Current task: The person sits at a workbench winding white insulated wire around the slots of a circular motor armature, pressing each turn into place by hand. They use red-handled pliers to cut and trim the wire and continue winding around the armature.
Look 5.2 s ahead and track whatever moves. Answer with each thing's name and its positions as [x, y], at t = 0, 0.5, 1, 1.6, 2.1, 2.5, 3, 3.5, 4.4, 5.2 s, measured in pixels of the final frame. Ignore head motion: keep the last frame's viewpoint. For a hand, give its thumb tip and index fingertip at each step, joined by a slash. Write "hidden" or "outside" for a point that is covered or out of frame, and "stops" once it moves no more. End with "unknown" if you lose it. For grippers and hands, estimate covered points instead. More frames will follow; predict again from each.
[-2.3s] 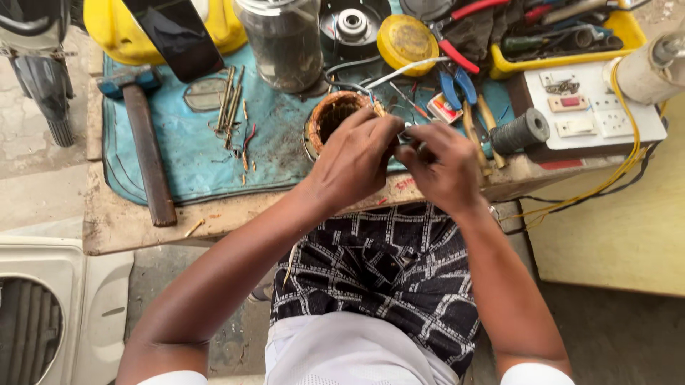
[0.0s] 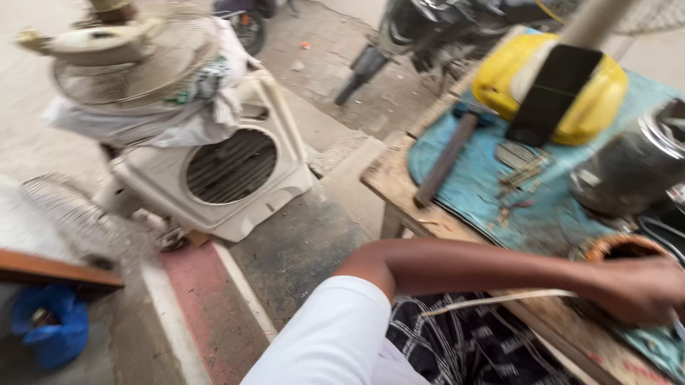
red-handled cutting pliers: hidden [679, 375] [669, 363] [666, 362] [667, 367] [669, 369] [659, 368] outside outside outside
right hand: [535, 327]/[551, 314] [658, 384]/outside [654, 372]/outside [660, 369]/outside [667, 377]/outside [668, 384]/outside [669, 380]/outside outside [665, 378]/[675, 361] outside

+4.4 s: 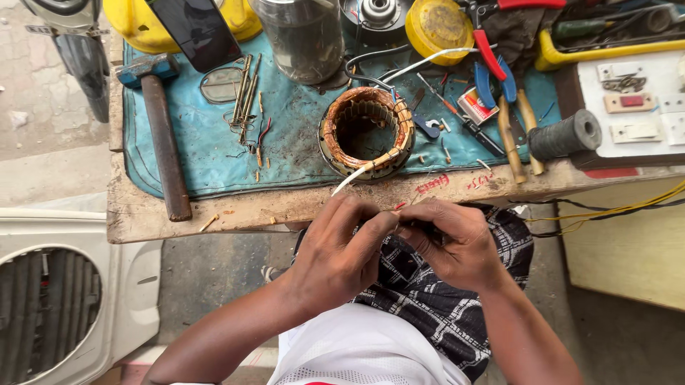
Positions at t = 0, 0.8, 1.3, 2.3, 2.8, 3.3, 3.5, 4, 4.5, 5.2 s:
left hand: [375, 237]/[395, 215] [299, 154]/[302, 151] [377, 124]/[381, 109] [403, 137]/[412, 130] [397, 136]/[405, 132] [386, 137]/[391, 130] [385, 141]/[384, 134] [357, 109]/[354, 103] [392, 132]/[388, 121] [418, 139]/[415, 131]
right hand: [399, 229]/[398, 207] [470, 160]/[472, 161] [456, 155]/[458, 153] [441, 149]/[444, 147] [431, 140]/[435, 137] [419, 144]/[419, 134] [411, 144]/[411, 134] [419, 138]/[419, 129] [429, 128]/[420, 122] [425, 141]/[439, 125]

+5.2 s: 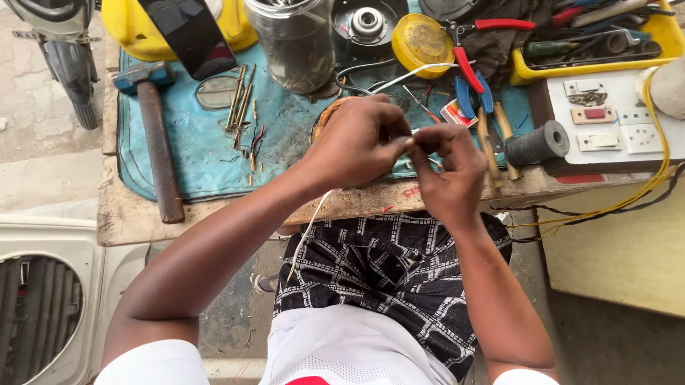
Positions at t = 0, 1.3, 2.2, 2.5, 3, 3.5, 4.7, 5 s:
copper-wound motor stator with white leads: [353, 139] [369, 142] [364, 142] [372, 140] [363, 140] stops
left hand: [403, 143]/[400, 136] [384, 143]/[386, 141] [401, 152]/[402, 144] [394, 162]/[410, 142] [401, 142]/[394, 140] [382, 141]/[382, 140] [380, 149]/[382, 144] [387, 142]/[380, 141]
right hand: [410, 146]/[422, 131] [414, 151]/[419, 142] [416, 141]/[414, 134] [417, 140]/[413, 131] [409, 153]/[416, 137] [407, 155]/[407, 143] [429, 142]/[421, 146] [421, 133]/[418, 142]

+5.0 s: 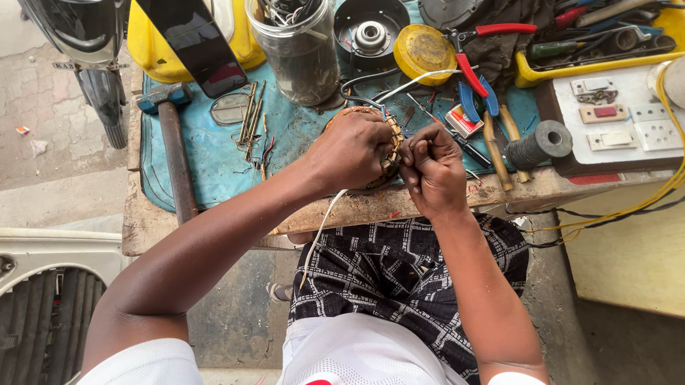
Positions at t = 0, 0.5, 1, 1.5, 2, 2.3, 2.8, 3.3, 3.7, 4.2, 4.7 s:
spool of dark grey thread: [537, 145] [496, 153] [505, 192] stops
left hand: [388, 148]/[381, 148] [381, 147]/[376, 148] [386, 153]/[391, 157] [392, 159]/[387, 158] [392, 162]/[386, 154] [389, 176]/[395, 149] [389, 153]/[382, 151] [396, 157]/[392, 161] [392, 155]/[386, 158] [378, 151]/[372, 149] [377, 149]/[371, 149]
right hand: [420, 138]/[418, 147] [418, 141]/[420, 148] [410, 170]/[390, 163] [397, 147]/[397, 146] [405, 145]/[403, 141] [406, 148]/[404, 139] [402, 153]/[407, 145] [403, 163]/[423, 139] [403, 162]/[408, 145] [411, 165]/[407, 163] [406, 152]/[413, 154]

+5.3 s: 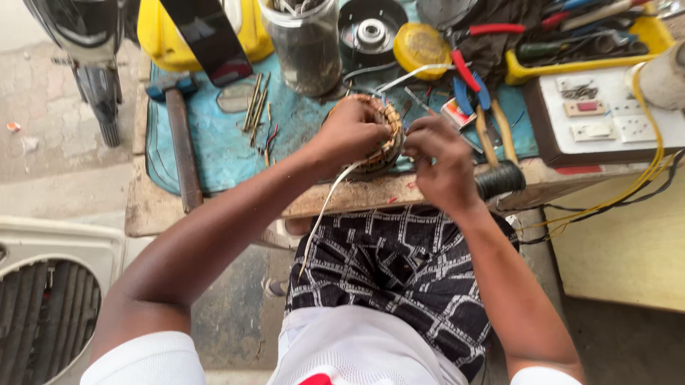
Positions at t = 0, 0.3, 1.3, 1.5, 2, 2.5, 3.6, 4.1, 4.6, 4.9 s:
left hand: [387, 133]/[381, 140] [392, 134]/[396, 135] [395, 149]/[402, 131] [395, 154]/[408, 128] [402, 131]/[398, 124] [396, 141]/[394, 142] [384, 135]/[378, 132] [380, 131]/[375, 130] [380, 130]/[371, 129] [387, 130]/[383, 128]
right hand: [418, 148]/[405, 147] [415, 144]/[399, 134] [417, 129]/[416, 122] [416, 129]/[415, 123] [414, 132]/[418, 118] [407, 144]/[429, 116] [413, 144]/[408, 143] [404, 138]/[406, 136] [403, 138]/[407, 132] [408, 143]/[403, 143]

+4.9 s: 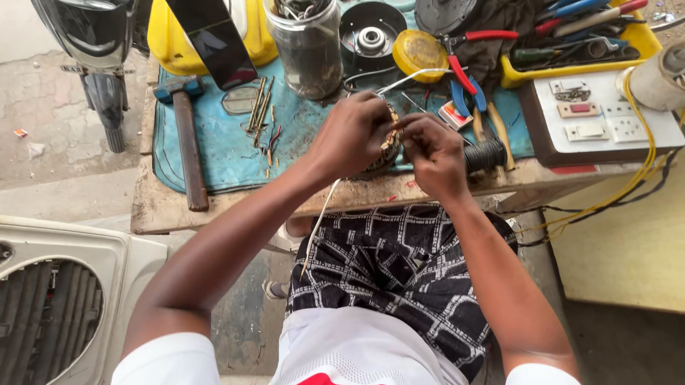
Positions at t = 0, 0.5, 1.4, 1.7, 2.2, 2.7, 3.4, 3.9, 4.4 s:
red-handled cutting pliers: [460, 51] [460, 51] [460, 51] [461, 53] [595, 94] [464, 251] [455, 203] [424, 158] [424, 156]
left hand: [386, 126]/[383, 124] [421, 98]/[442, 84] [399, 129]/[403, 127] [399, 128]/[407, 128] [400, 129]/[404, 130] [398, 130]/[400, 131] [391, 125]/[398, 127] stops
right hand: [407, 139]/[402, 139] [409, 132]/[408, 130] [470, 62]/[496, 16] [468, 85]/[485, 18] [588, 117]/[590, 80] [465, 273]/[450, 223] [443, 219]/[445, 190] [418, 171]/[414, 141] [415, 168]/[412, 144]

